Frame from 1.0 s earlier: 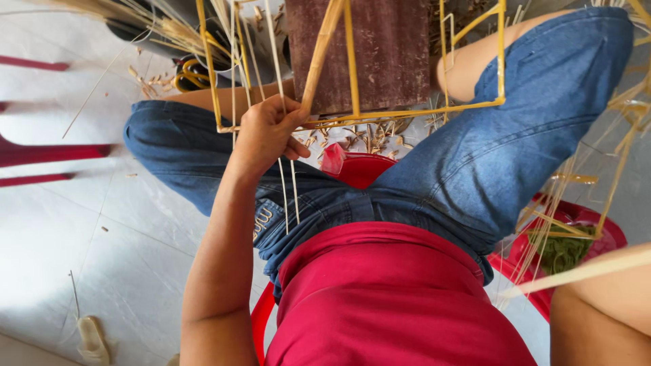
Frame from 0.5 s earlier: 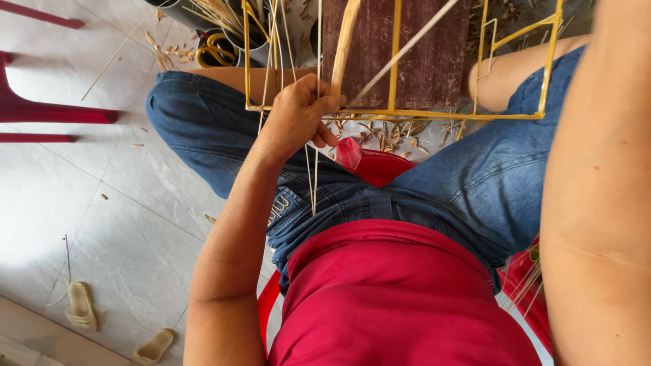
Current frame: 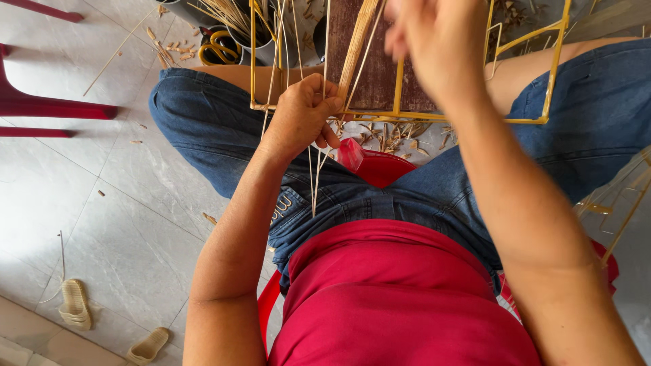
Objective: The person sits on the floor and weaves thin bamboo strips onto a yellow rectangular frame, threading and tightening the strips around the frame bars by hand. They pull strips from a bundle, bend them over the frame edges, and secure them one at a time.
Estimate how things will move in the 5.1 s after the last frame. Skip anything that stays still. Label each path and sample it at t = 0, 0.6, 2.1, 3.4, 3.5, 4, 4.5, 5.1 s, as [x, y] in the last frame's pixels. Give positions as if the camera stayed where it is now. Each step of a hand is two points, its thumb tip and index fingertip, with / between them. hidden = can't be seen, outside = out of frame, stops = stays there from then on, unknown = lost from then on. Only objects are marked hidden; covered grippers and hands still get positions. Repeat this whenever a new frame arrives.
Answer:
yellow rectangular metal frame: [399, 59] [401, 66] [403, 56] [405, 48] [405, 45] [399, 38] [382, 32] [385, 9]
flat tan weaving strip: [357, 46] [355, 63] [367, 126] [376, 129] [387, 131] [399, 63] [379, 31] [375, 27]
thin pale bamboo stick: [362, 63] [347, 101] [345, 88] [344, 80] [346, 76] [341, 70] [328, 48] [322, 27]
left hand: [338, 96]/[338, 98] [339, 96]/[330, 86] [346, 93]/[346, 98] [338, 94]/[347, 96] [324, 95]/[332, 84] [351, 108]/[353, 105] [342, 105]/[340, 112] [336, 103]/[335, 107]

